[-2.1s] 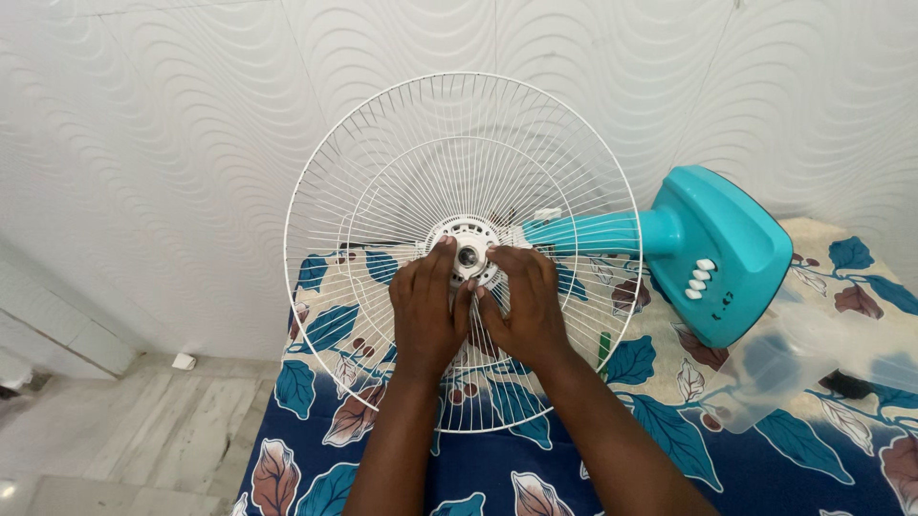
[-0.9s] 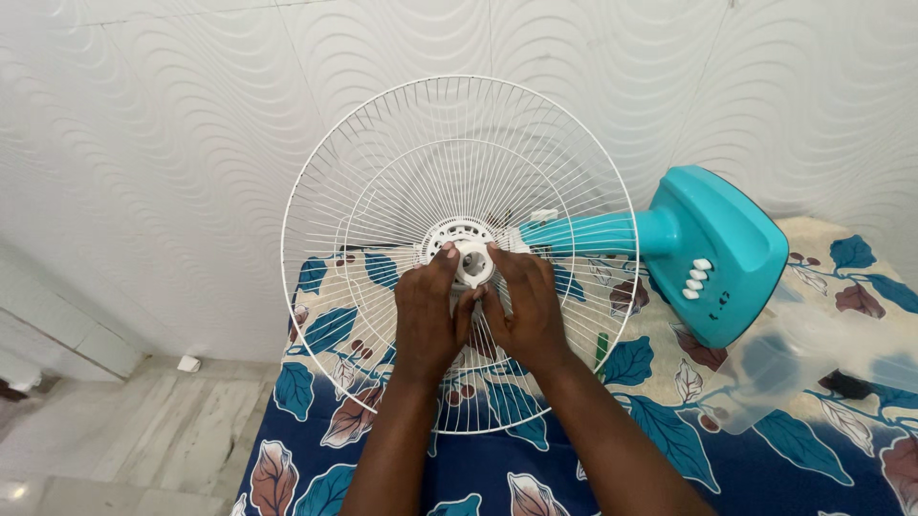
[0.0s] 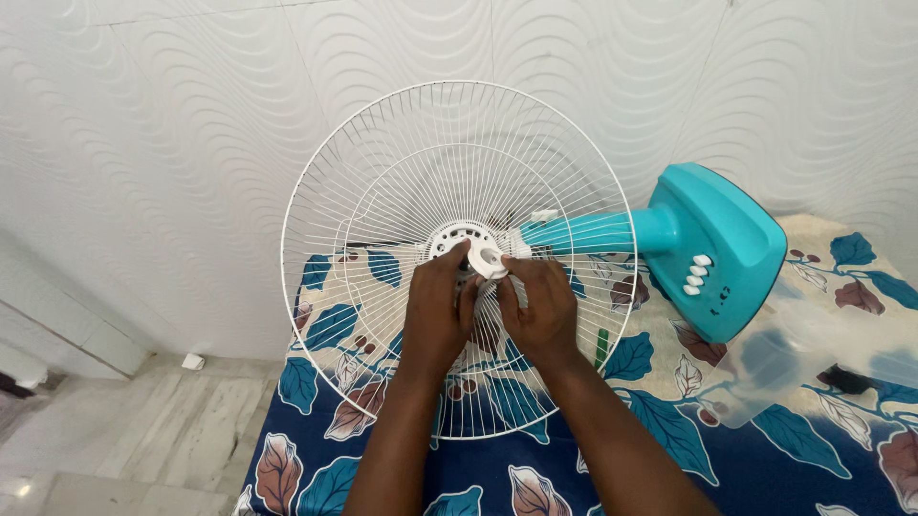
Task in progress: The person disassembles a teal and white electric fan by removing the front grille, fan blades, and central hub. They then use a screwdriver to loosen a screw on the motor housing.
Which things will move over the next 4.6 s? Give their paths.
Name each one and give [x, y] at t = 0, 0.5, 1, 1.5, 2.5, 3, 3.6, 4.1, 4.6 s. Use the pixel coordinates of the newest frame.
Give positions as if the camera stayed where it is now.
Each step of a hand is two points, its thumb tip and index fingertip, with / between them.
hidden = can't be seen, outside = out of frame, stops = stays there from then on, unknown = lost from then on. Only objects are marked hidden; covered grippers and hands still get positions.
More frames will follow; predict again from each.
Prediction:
white plastic ring nut: [486, 259] [491, 259] [529, 244] [777, 299] [830, 368] [773, 361] [794, 364] stops
left hand: [479, 280]/[466, 244] [471, 276]/[470, 254] [465, 288]/[474, 269] [460, 290]/[474, 271] [469, 286]/[474, 270] [471, 289]/[478, 270] [472, 289]/[475, 268] [479, 288]/[471, 268] [474, 285]/[465, 271]
right hand: [504, 280]/[507, 261] [507, 277]/[512, 258] [534, 266]/[548, 247] [773, 309]/[778, 315] [843, 388]/[853, 400] [797, 365]/[844, 388] [832, 349]/[844, 367] [614, 238]/[597, 246] [632, 256]/[573, 231]

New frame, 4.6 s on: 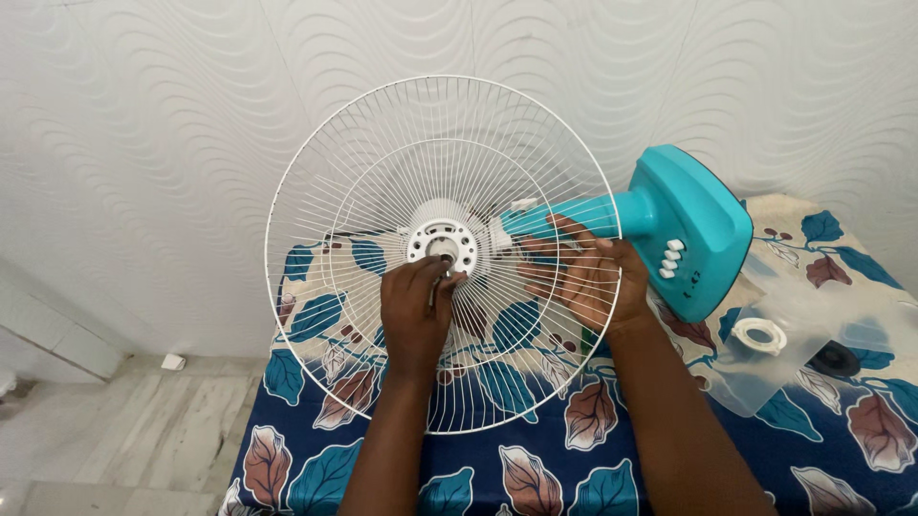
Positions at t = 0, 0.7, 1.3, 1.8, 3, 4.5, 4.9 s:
white wire fan grille: [442, 251] [439, 272] [440, 286] [438, 300] [444, 291] [491, 259] [621, 233]
left hand: [455, 276]/[445, 263] [460, 275]/[450, 263] [448, 311]/[449, 283] [445, 311]/[446, 306] [398, 286]/[388, 269] [328, 278]/[317, 235] [441, 209]/[440, 166]
right hand: [606, 241]/[549, 219] [609, 254]/[547, 233] [606, 257]/[545, 242] [601, 259]/[539, 251] [608, 248]/[547, 245] [672, 258]/[683, 178] [866, 269]/[890, 216]

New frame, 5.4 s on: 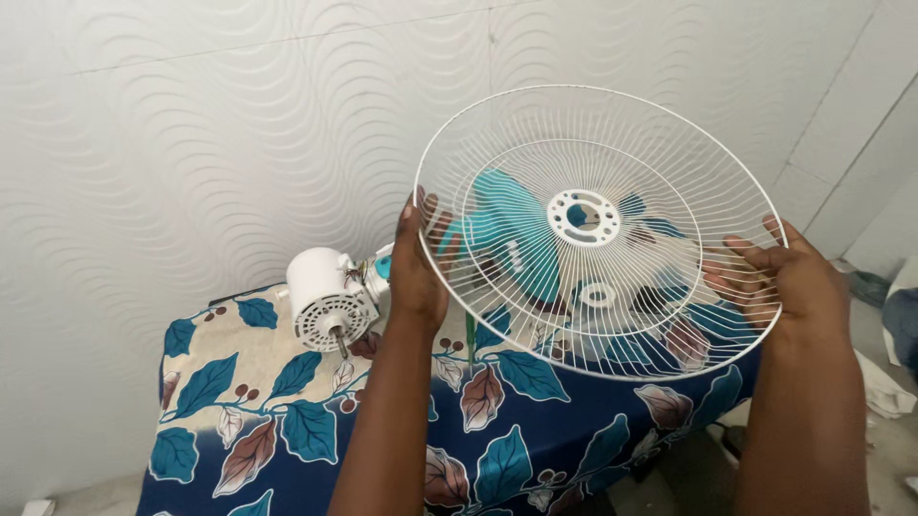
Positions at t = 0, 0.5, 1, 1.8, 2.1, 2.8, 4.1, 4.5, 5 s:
white wire fan grille: [584, 218] [658, 211] [662, 223] [640, 240] [643, 237] [629, 234] stops
teal fan body with white motor: [462, 234] [469, 230] [444, 209] [438, 233] [436, 235] [428, 238] [386, 247] [387, 243] [395, 240]
left hand: [407, 211]/[422, 194] [451, 273]/[448, 223] [409, 245]/[412, 202] [396, 267]/[405, 228] [363, 285]/[310, 256] [327, 320]/[267, 306] [280, 338]/[230, 324] [264, 328]/[232, 335] [264, 329]/[248, 344]
right hand: [758, 257]/[771, 220] [807, 298]/[821, 264] [805, 300]/[818, 269] [777, 280]/[768, 276] [772, 285]/[780, 277] [774, 284]/[775, 286] [457, 245]/[483, 214] [459, 246]/[495, 211] [461, 263]/[459, 241]

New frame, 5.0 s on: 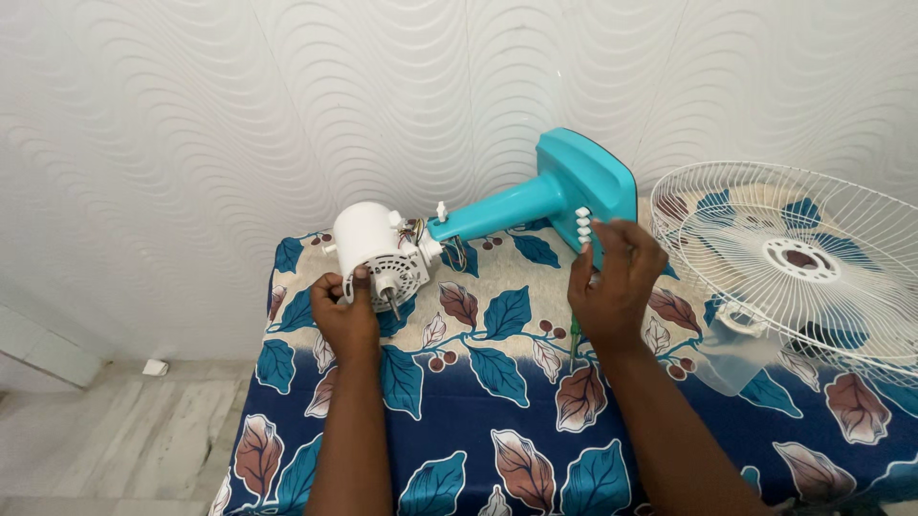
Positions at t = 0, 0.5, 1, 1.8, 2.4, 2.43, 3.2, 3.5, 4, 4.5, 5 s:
green-handled screwdriver: [574, 341] [536, 327] [499, 312] [447, 295] [448, 311] [448, 310] [452, 311] [454, 314] [455, 308] [447, 308] [445, 309]
left hand: [363, 269]/[344, 280] [377, 270]/[354, 287] [388, 278]/[364, 299] [383, 283]/[366, 299] [379, 282]/[365, 303] [378, 282]/[365, 303] [378, 284]/[365, 305] [377, 283]/[364, 304] [374, 282]/[365, 304] [393, 287]/[373, 308] [399, 290]/[375, 307]
right hand: [591, 251]/[598, 226] [543, 304]/[554, 289] [496, 325]/[495, 303] [458, 297]/[480, 297] [455, 327]/[451, 305] [455, 327]/[450, 305] [452, 324]/[449, 301] [451, 320]/[446, 306] [447, 313]/[445, 299] [440, 315]/[448, 301] [437, 315]/[446, 304]

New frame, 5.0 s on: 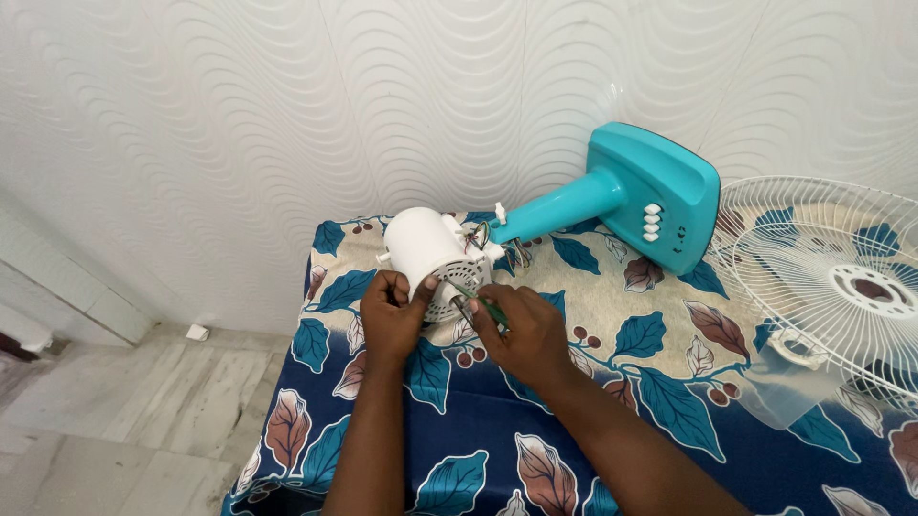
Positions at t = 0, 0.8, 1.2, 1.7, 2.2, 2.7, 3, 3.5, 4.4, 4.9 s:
green-handled screwdriver: [480, 301] [471, 306] [465, 297] [472, 301] [464, 297] [458, 292] [462, 298] [477, 301] [471, 299] [463, 294]
right hand: [473, 306]/[483, 296] [461, 311]/[475, 302] [465, 312]/[474, 305] [468, 307]/[484, 306] [470, 314]/[468, 299] [464, 319]/[453, 299] [459, 312]/[468, 295] [468, 306]/[484, 294] [463, 308]/[474, 305] [463, 308]/[472, 301]

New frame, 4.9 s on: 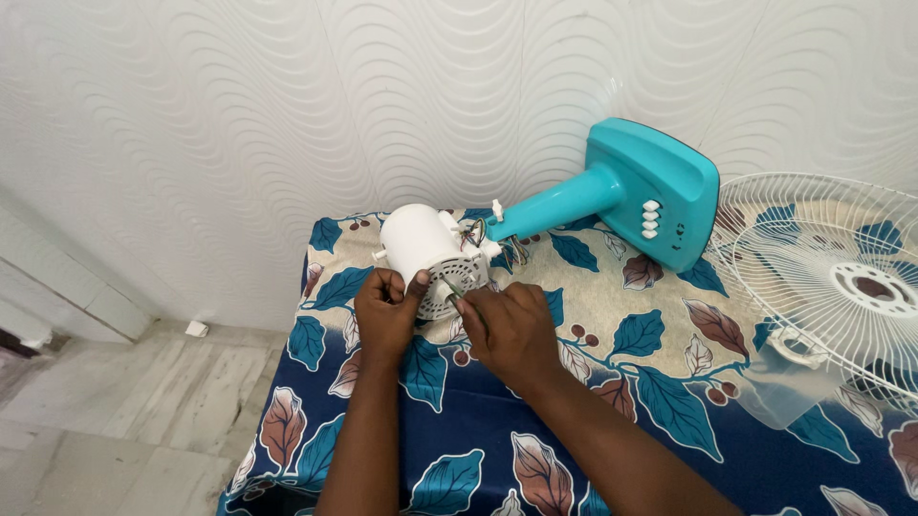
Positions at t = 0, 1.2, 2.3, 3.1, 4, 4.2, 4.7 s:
green-handled screwdriver: [459, 294] [458, 293] [487, 301] [496, 301] [479, 293] [484, 294] hidden
right hand: [459, 307]/[468, 300] [462, 307]/[460, 284] [479, 307]/[487, 297] [481, 304]/[495, 301] [478, 303]/[477, 292] [481, 297]/[483, 285] [475, 307]/[471, 295]

